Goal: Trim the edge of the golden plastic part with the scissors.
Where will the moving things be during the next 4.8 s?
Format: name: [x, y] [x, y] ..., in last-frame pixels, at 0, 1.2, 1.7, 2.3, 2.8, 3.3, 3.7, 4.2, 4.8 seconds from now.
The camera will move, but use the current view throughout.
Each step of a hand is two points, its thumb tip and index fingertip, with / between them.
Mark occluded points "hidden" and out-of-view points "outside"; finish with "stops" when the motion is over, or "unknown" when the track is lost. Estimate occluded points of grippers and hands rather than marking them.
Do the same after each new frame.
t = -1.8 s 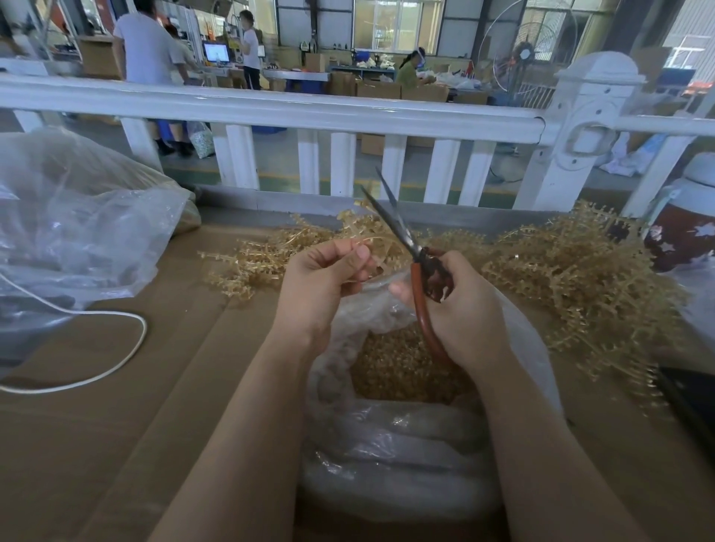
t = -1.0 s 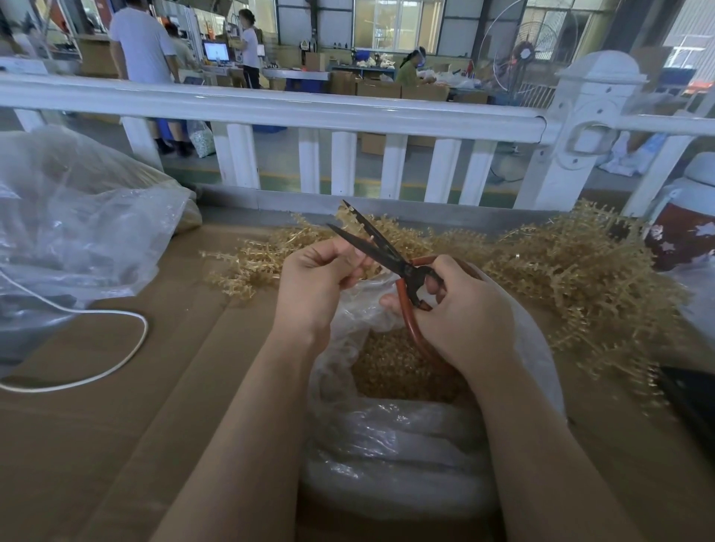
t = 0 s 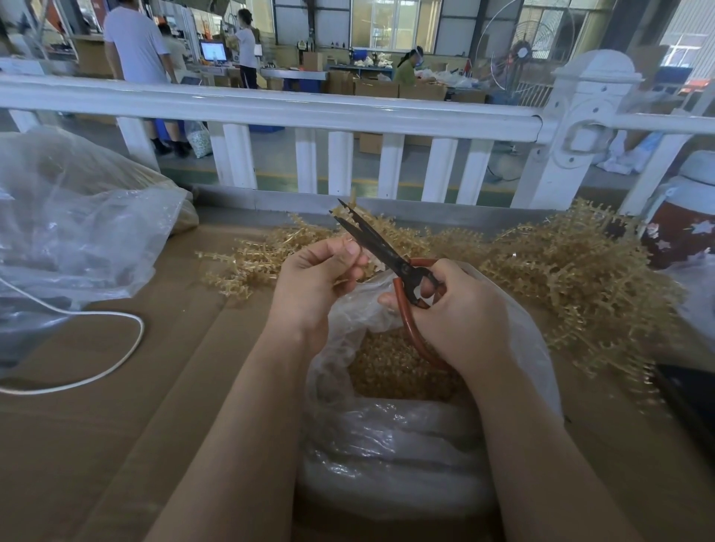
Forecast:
red-handled scissors: [408, 274] [434, 241] [426, 246] [407, 267] [400, 277] stops
golden plastic sprig: [364, 248] [385, 264] [377, 264] [360, 249] [354, 252] [357, 248] stops
left hand: [359, 248]/[362, 257] [386, 271]/[382, 268] [372, 255]/[370, 263] [357, 247]/[359, 251] [348, 252]/[345, 235] [349, 254]/[344, 246] [353, 249]/[351, 246] [351, 252]/[343, 230] [358, 255]/[353, 233]
right hand: [381, 294]/[423, 292] [395, 272]/[411, 268] [397, 276]/[413, 262] [376, 294]/[405, 286] [371, 306]/[405, 289] [374, 300]/[419, 295] [377, 299]/[414, 292] [378, 300]/[411, 284] [377, 300]/[415, 294]

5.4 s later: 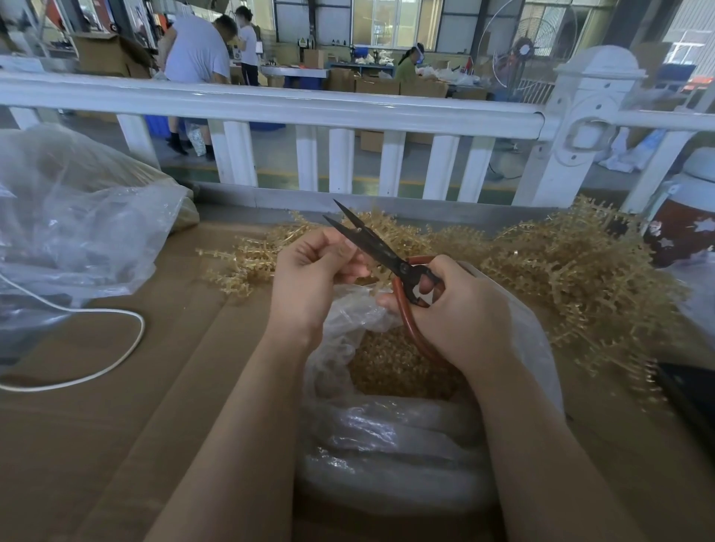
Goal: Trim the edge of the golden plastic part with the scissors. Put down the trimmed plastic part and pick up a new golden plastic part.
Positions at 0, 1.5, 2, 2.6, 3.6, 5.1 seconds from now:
red-handled scissors: [406, 272] [438, 242] [448, 236] [449, 237] [437, 243] [505, 225]
golden plastic sprig: [357, 248] [336, 239] [364, 247] [324, 241] [199, 321] [199, 321]
left hand: [349, 245]/[361, 249] [315, 240]/[328, 231] [325, 236]/[336, 230] [274, 228]/[285, 218] [303, 253]/[283, 242] [417, 262]/[386, 298]
right hand: [378, 296]/[426, 291] [402, 266]/[417, 273] [408, 277]/[429, 270] [410, 273]/[429, 270] [420, 267]/[431, 276] [444, 251]/[465, 249]

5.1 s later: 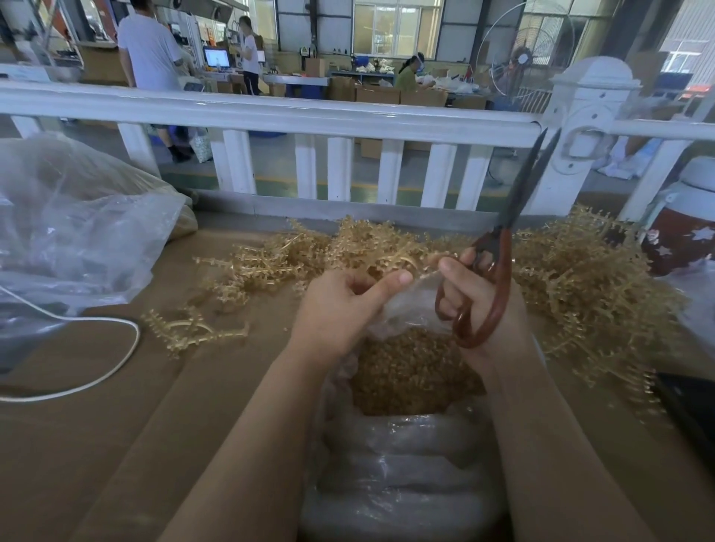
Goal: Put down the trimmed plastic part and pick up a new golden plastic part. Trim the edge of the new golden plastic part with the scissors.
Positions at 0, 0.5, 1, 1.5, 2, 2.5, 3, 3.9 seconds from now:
red-handled scissors: [499, 235] [464, 240] [460, 239] [458, 239] [455, 241] [463, 238] [451, 241] [443, 243]
golden plastic sprig: [400, 266] [401, 259] [401, 270] [385, 253] [390, 268] [388, 276] [387, 281] [377, 272]
left hand: [412, 271]/[382, 307] [394, 247]/[395, 270] [400, 276]/[405, 290] [392, 261]/[408, 247] [368, 243]/[395, 272] [386, 295]/[385, 286] [389, 282]/[396, 302] [402, 276]/[392, 274]
right hand: [439, 260]/[460, 259] [417, 275]/[439, 269] [411, 281]/[435, 271] [410, 281]/[434, 270] [405, 288]/[429, 275] [414, 282]/[433, 269] [411, 293]/[426, 278] [400, 291]/[417, 277]

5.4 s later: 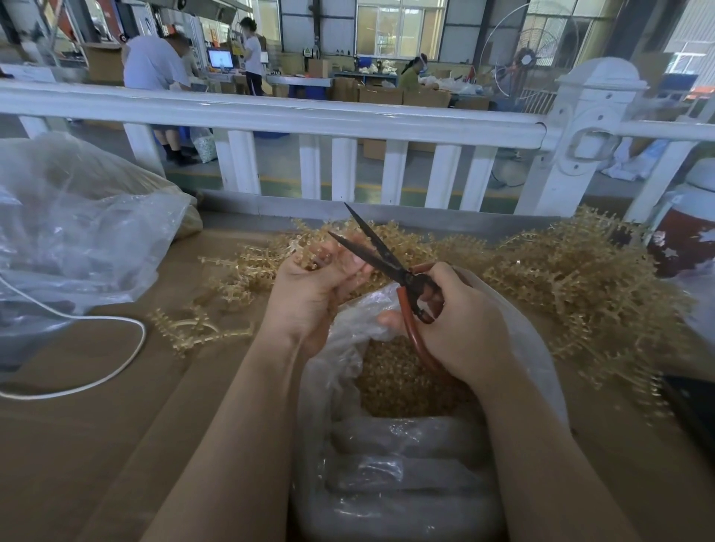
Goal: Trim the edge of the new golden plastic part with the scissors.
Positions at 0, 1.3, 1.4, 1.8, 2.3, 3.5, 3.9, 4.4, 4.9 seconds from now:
golden plastic sprig: [341, 262] [342, 266] [341, 266] [344, 264] [349, 266] [339, 257] [342, 261] [340, 260] [365, 274]
left hand: [362, 260]/[360, 246] [361, 263]/[360, 257] [362, 264]/[362, 259] [365, 265]/[365, 262] [374, 269]/[372, 265] [356, 255]/[355, 259] [358, 259]/[357, 263] [358, 257]/[355, 263] [387, 281]/[384, 278]
right hand: [383, 316]/[416, 292] [382, 312]/[424, 300] [385, 311]/[425, 299] [384, 310]/[426, 302] [385, 309]/[429, 300] [383, 312]/[427, 301] [387, 307]/[422, 290] [381, 308]/[425, 299] [386, 295]/[409, 296]

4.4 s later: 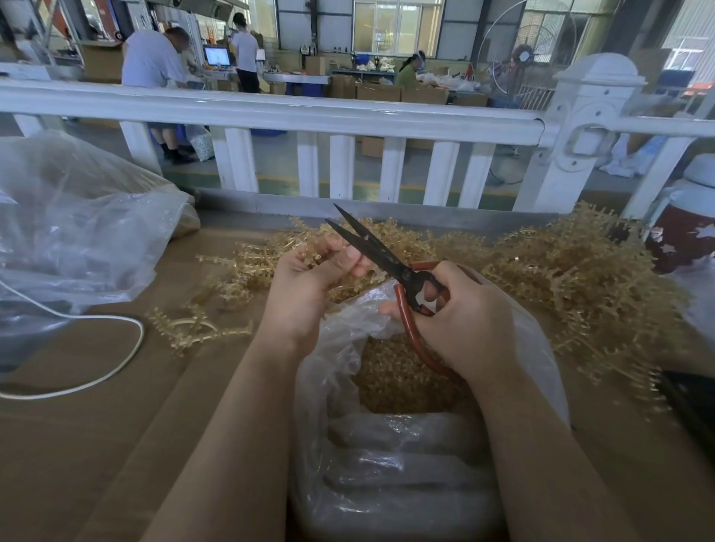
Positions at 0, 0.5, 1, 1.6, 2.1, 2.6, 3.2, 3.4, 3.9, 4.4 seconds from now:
red-handled scissors: [409, 277] [414, 266] [419, 260] [414, 260] [408, 279] stops
golden plastic sprig: [340, 257] [365, 270] [369, 269] [362, 265] [349, 267] [351, 271] [355, 276] stops
left hand: [357, 254]/[355, 260] [387, 278]/[384, 275] [391, 269]/[390, 266] [383, 264]/[385, 268] [359, 257]/[371, 256] [359, 260]/[362, 269] [366, 272]/[370, 270] [372, 270]/[377, 266] [363, 252]/[372, 261] [367, 250]/[376, 256]
right hand: [381, 305]/[426, 296] [386, 292]/[409, 293] [398, 290]/[405, 287] [388, 286]/[407, 284] [383, 307]/[413, 283] [383, 301]/[425, 298] [384, 302]/[419, 289] [383, 302]/[421, 292] [383, 304]/[428, 297] [386, 303]/[418, 284]

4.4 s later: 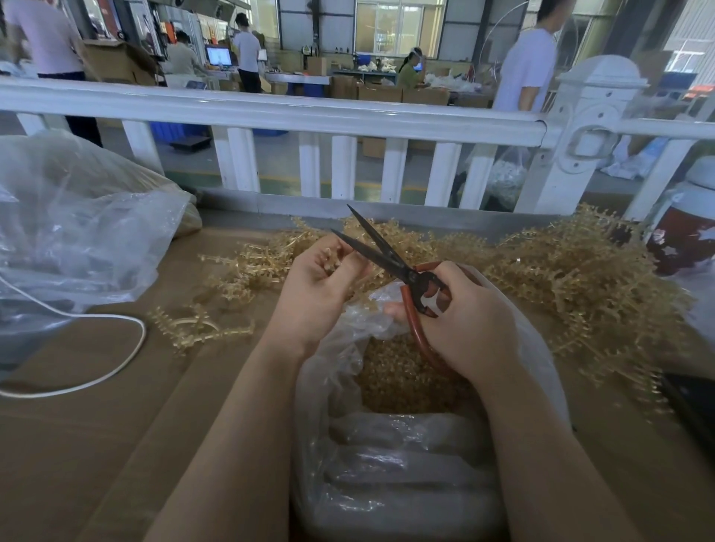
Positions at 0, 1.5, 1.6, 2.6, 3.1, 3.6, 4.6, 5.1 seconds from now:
red-handled scissors: [413, 278] [411, 282] [411, 282] [410, 280] [411, 283] [410, 281] [429, 257] [468, 244]
golden plastic sprig: [357, 274] [354, 275] [354, 275] [358, 279] [360, 282] [360, 281] [384, 281] [400, 280]
left hand: [368, 251]/[377, 257] [356, 255]/[367, 252] [356, 254]/[368, 251] [363, 258]/[377, 254] [366, 265]/[377, 261] [364, 259]/[377, 262] [387, 265]/[395, 267] [403, 291]/[408, 291]
right hand: [387, 303]/[419, 285] [386, 303]/[415, 288] [385, 303]/[419, 292] [385, 303]/[417, 284] [385, 303]/[416, 289] [386, 305]/[426, 299] [398, 288]/[400, 273] [425, 272]/[432, 269]

